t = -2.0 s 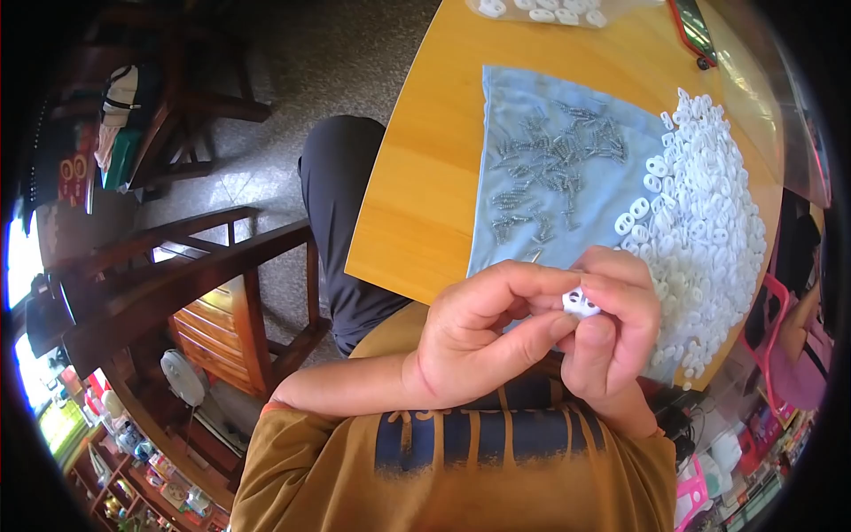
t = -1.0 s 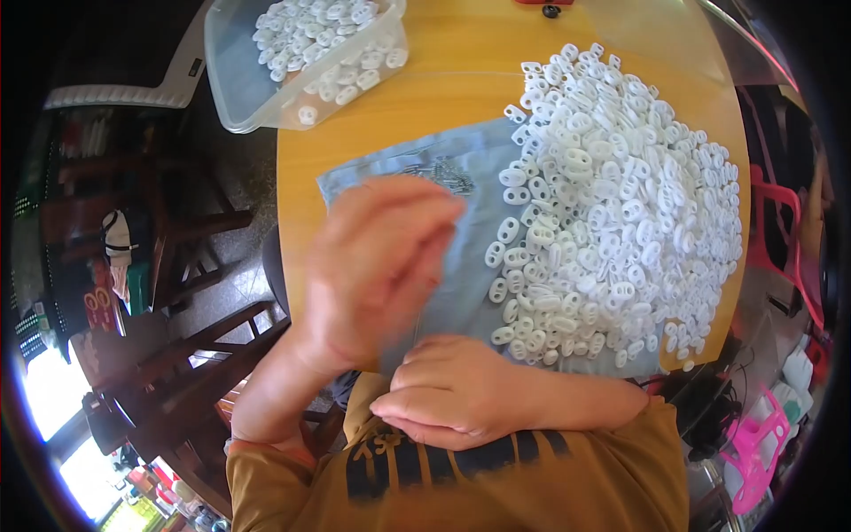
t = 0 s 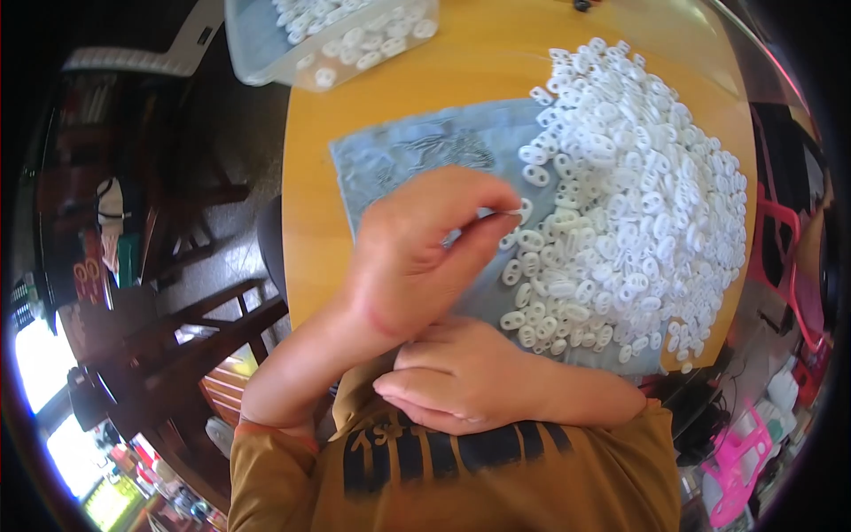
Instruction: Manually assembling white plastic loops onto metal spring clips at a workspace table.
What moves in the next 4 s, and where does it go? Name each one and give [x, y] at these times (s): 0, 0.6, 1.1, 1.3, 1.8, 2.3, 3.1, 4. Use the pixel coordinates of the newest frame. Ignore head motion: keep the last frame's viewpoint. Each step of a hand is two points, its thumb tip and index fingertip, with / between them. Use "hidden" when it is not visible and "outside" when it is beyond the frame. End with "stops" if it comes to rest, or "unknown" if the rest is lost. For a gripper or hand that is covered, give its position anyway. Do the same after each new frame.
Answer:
white plastic loop insert: [509, 213] [353, 304] [350, 301] [349, 301] [388, 324] [400, 323] [407, 325] hidden
small metal spring: hidden hidden hidden [473, 262] [410, 326] [410, 326] [407, 327] hidden
left hand: [491, 229]/[505, 212] [351, 312]/[347, 301] [350, 311]/[347, 289] [342, 311]/[349, 289] [378, 331]/[390, 300] [396, 334]/[404, 301] [400, 331]/[407, 301] [402, 337]/[410, 315]
right hand: [397, 397]/[390, 390] [480, 277]/[480, 266] [480, 262]/[480, 257] [492, 264]/[484, 259] [421, 330]/[418, 315] [423, 328]/[419, 316] [418, 328]/[413, 326] [431, 332]/[426, 331]

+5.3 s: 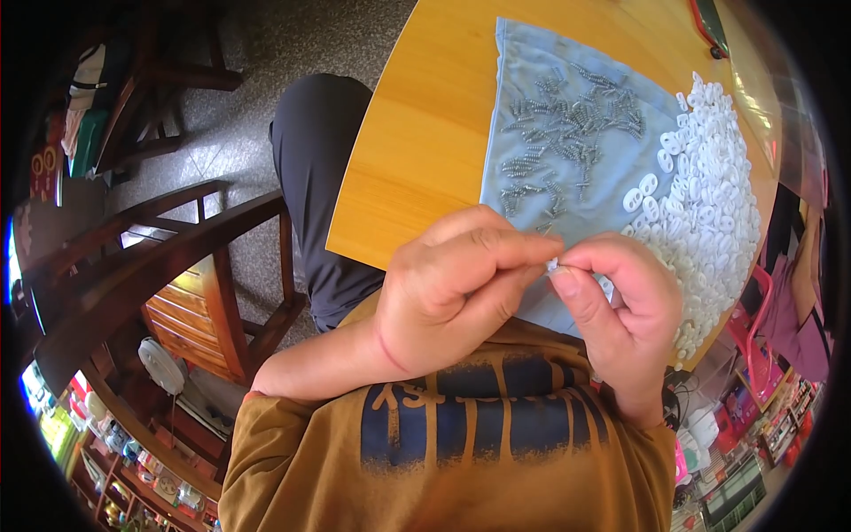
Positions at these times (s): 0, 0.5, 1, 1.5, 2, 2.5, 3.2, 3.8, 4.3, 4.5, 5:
white plastic loop insert: [551, 266] [525, 258] [500, 251] [497, 237] [582, 252] [576, 247] [581, 249] [583, 263] [582, 264] [585, 268] [594, 276]
small metal spring: hidden hidden [519, 255] [516, 239] [603, 255] [597, 249] hidden hidden hidden hidden hidden
white oval two-hole plastic shell: [632, 199] [632, 199] [632, 199] [637, 207] [638, 247] [621, 241] [607, 247] [600, 250] [592, 249] [595, 253] [597, 256]
left hand: [520, 270]/[550, 245] [501, 278]/[530, 255] [486, 258]/[503, 228] [480, 242]/[496, 211] [565, 261]/[584, 223] [563, 259]/[580, 224] [568, 262]/[584, 228] [565, 285]/[586, 213] [561, 284]/[580, 207] [564, 291]/[589, 217] [562, 287]/[592, 212]
right hand: [561, 272]/[571, 266] [540, 274]/[550, 270] [601, 260]/[617, 237] [644, 217]/[652, 201] [650, 263]/[641, 212] [617, 270]/[627, 220] [594, 261]/[622, 223] [604, 271]/[605, 227] [576, 287]/[596, 218] [580, 290]/[596, 218] [572, 290]/[600, 211]

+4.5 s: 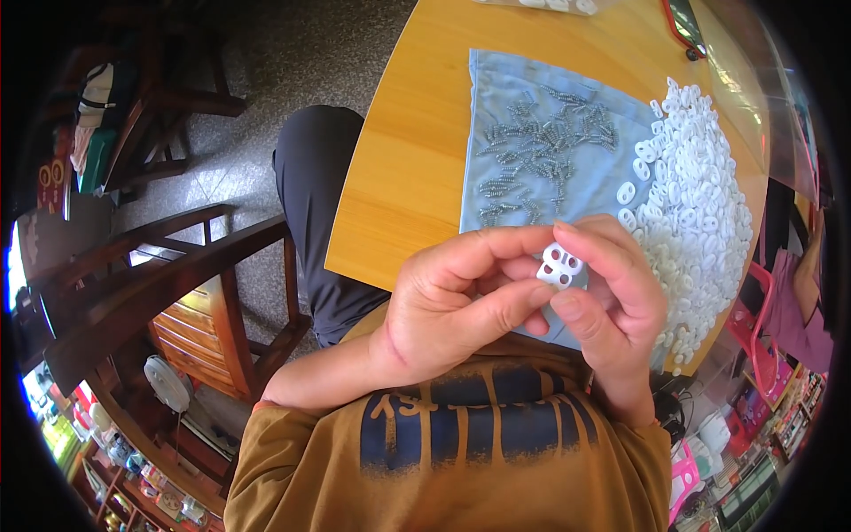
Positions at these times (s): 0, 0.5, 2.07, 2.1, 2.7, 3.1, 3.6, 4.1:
white plastic loop insert: [555, 274] [562, 281] [576, 281] [575, 277] hidden hidden hidden hidden
white plastic loop insert: hidden hidden hidden hidden hidden hidden [642, 213] [556, 262]
left hand: [537, 297]/[557, 228] [534, 294]/[559, 222] [542, 288]/[565, 245] [541, 281]/[562, 237] [639, 3]/outside [639, 194]/[651, 186] [623, 211]/[632, 205] [542, 270]/[551, 265]
right hand: [552, 295]/[560, 227] [543, 295]/[559, 220] [556, 298]/[578, 233] [554, 295]/[579, 230] [503, 383]/[504, 360] [478, 397]/[477, 381] [511, 377]/[512, 348] [554, 287]/[569, 252]

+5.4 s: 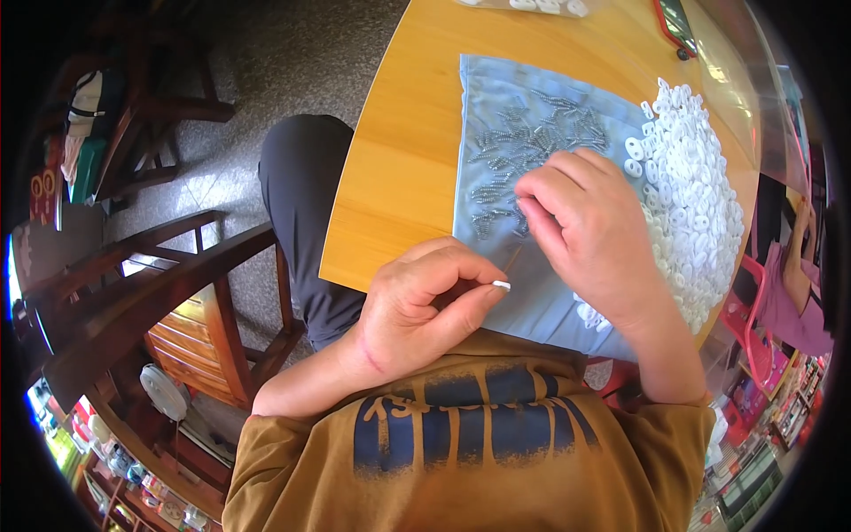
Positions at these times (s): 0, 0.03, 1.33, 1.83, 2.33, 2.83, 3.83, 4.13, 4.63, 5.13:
white plastic loop insert: [501, 285] [502, 285] [494, 251] [491, 248] [498, 248] [500, 249] [512, 253] [503, 246] [484, 252] [496, 257]
left hand: [491, 293]/[493, 285] [492, 293]/[494, 286] [487, 266]/[494, 233] [488, 268]/[496, 247] [480, 261]/[500, 239] [489, 264]/[499, 239] [483, 251]/[511, 231] [491, 257]/[507, 224] [471, 270]/[482, 240] [482, 272]/[493, 239]
right hand: [536, 203]/[545, 203] [536, 202]/[545, 203] [521, 264]/[528, 250] [515, 270]/[516, 242] [527, 258]/[532, 231] [523, 258]/[531, 240] [526, 260]/[539, 247] [527, 259]/[541, 246] [509, 272]/[515, 250] [630, 210]/[631, 196]

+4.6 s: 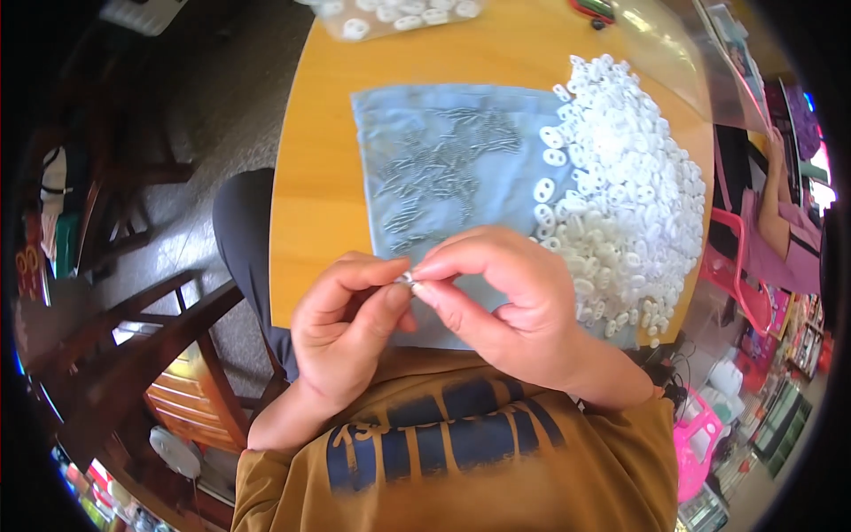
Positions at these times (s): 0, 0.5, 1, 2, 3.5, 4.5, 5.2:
white plastic loop insert: [407, 278] [417, 280] [430, 288] [402, 265] [419, 270] [435, 278] [441, 291]
small metal spring: [434, 279] [434, 284] [449, 290] [418, 261] [436, 267] hidden hidden
white oval two-hole plastic shell: [544, 190] [548, 190] [543, 222] [413, 251] [447, 261] [435, 265] [439, 278]
left hand: [398, 297]/[401, 267] [407, 297]/[410, 265] [421, 306]/[421, 270] [394, 281]/[391, 246] [420, 283]/[414, 253] [429, 297]/[428, 232] [428, 309]/[433, 252]
right hand: [431, 293]/[427, 273] [565, 200]/[561, 186] [547, 236]/[550, 204] [442, 262]/[422, 222] [466, 271]/[445, 234] [447, 287]/[418, 224] [448, 302]/[418, 236]

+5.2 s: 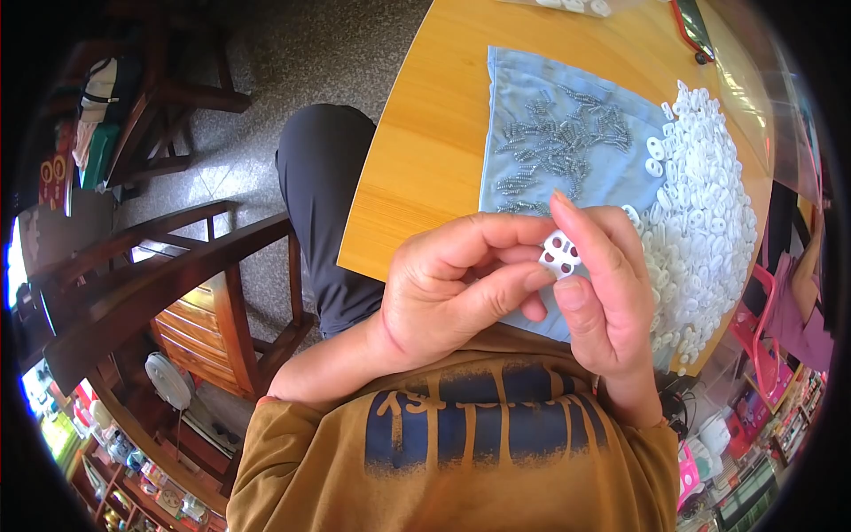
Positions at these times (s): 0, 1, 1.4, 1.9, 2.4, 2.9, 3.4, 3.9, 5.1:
white plastic loop insert: [556, 262] [566, 298] [550, 331] [558, 293] hidden hidden hidden hidden hidden
white oval two-hole plastic shell: [564, 247] [566, 287] [546, 324] [545, 272] hidden hidden hidden hidden hidden
white plastic loop insert: hidden hidden hidden hidden hidden hidden [664, 98] [471, 223] [475, 224]
left hand: [533, 279]/[548, 223] [543, 314]/[551, 270] [536, 341]/[548, 312] [530, 284]/[539, 247] unknown
right hand: [560, 275]/[557, 200] [556, 309]/[556, 226] [543, 325]/[546, 281] [533, 303]/[549, 230] [545, 328]/[568, 294] [537, 353]/[538, 332] [536, 343]/[537, 312] [595, 244]/[609, 219] [658, 168]/[663, 155]

